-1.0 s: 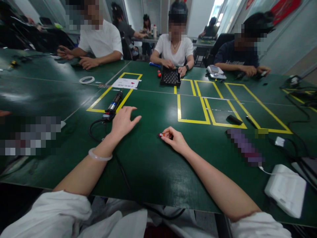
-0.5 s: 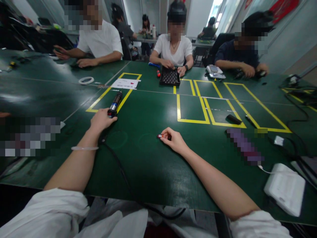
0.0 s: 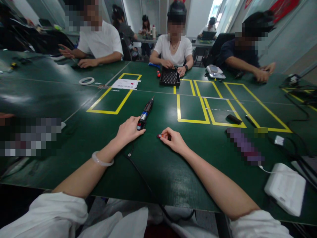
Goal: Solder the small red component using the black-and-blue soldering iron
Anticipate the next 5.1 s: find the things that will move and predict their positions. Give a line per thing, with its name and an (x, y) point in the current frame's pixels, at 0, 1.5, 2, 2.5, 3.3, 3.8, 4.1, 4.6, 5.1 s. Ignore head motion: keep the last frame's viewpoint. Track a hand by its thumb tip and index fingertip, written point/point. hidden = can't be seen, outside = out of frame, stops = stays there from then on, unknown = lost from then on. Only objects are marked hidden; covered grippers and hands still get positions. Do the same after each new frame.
black-and-blue corded soldering iron: (145, 114) (164, 122) (137, 109) (115, 105) (114, 107) (114, 107) (114, 107) (114, 104) (120, 108)
left hand: (145, 130)/(141, 118) (161, 138)/(160, 124) (135, 122)/(132, 111) (116, 117)/(108, 111) (160, 138)/(164, 132) (161, 140)/(161, 135) (161, 136)/(160, 137) (120, 116)/(112, 107) (123, 121)/(117, 113)

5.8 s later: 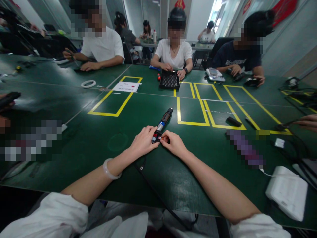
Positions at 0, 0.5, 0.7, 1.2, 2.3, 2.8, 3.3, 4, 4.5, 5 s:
black-and-blue corded soldering iron: (162, 124) (165, 123) (161, 122) (126, 109) (117, 109) (117, 109) (117, 109) (124, 110) (161, 123) (165, 124)
left hand: (158, 142)/(159, 129) (161, 141)/(160, 127) (157, 137)/(156, 124) (125, 120)/(119, 114) (160, 140)/(164, 132) (162, 140)/(163, 137) (146, 124)/(145, 119) (128, 122)/(122, 115) (158, 140)/(158, 124) (162, 141)/(162, 126)

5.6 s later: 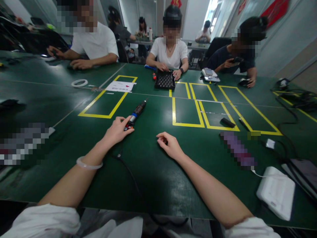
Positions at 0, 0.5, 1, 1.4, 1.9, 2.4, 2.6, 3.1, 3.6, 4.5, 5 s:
black-and-blue corded soldering iron: (135, 115) (111, 107) (112, 107) (108, 112) (108, 112) (108, 112) (108, 112) (111, 112) (147, 124) (159, 128) (132, 115)
small red component: hidden hidden hidden (157, 143) (154, 141) (154, 142) (154, 141) (154, 143) (155, 140) (154, 141) (150, 139)
left hand: (133, 129)/(131, 117) (111, 122)/(106, 113) (113, 118)/(109, 117) (158, 142)/(162, 138) (154, 145)/(158, 138) (154, 143)/(155, 141) (133, 130)/(132, 121) (116, 126)/(109, 118) (146, 139)/(145, 127) (155, 143)/(155, 130) (130, 128)/(127, 118)

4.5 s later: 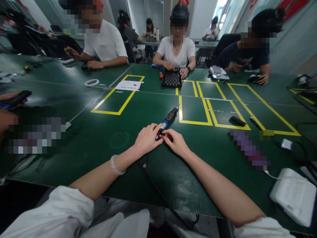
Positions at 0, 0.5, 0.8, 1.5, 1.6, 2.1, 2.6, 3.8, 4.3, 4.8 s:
black-and-blue corded soldering iron: (167, 122) (140, 111) (118, 107) (115, 108) (115, 108) (115, 108) (115, 108) (152, 117) (166, 124) (162, 121)
small red component: (161, 136) (157, 134) (155, 133) (149, 131) (158, 136) (161, 136) (162, 137) (161, 136) (161, 138) hidden
left hand: (162, 138)/(162, 125) (138, 124)/(135, 114) (119, 118)/(113, 110) (150, 127)/(153, 125) (159, 134)/(163, 129) (162, 140)/(165, 133) (160, 136)/(160, 135) (151, 132)/(149, 120) (161, 142)/(163, 128) (155, 135)/(156, 122)

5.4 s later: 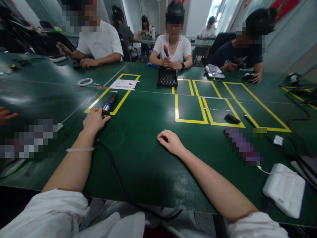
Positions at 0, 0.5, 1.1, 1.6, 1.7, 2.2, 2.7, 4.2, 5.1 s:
black-and-blue corded soldering iron: (108, 105) (104, 104) (101, 107) (101, 107) (101, 107) (101, 107) (103, 106) (161, 124) (109, 106)
left hand: (111, 116)/(103, 112) (105, 113)/(99, 113) (156, 139)/(162, 133) (157, 137)/(157, 136) (157, 136)/(157, 135) (140, 122)/(140, 119) (108, 119)/(100, 114) (158, 139)/(159, 125) (112, 117)/(103, 111)

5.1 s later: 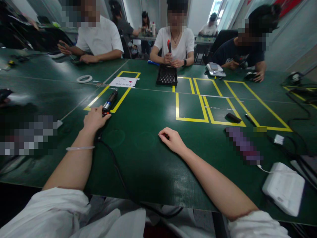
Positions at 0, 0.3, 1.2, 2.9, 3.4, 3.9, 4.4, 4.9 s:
black-and-blue corded soldering iron: (108, 104) (109, 103) (108, 105) (108, 103) (145, 114) (161, 121) (158, 118) (116, 106)
left hand: (112, 115)/(103, 109) (110, 114)/(104, 113) (156, 137)/(161, 129) (112, 117)/(108, 111) (145, 130)/(144, 118) (156, 140)/(159, 126) (152, 134)/(153, 119) (116, 116)/(111, 109)

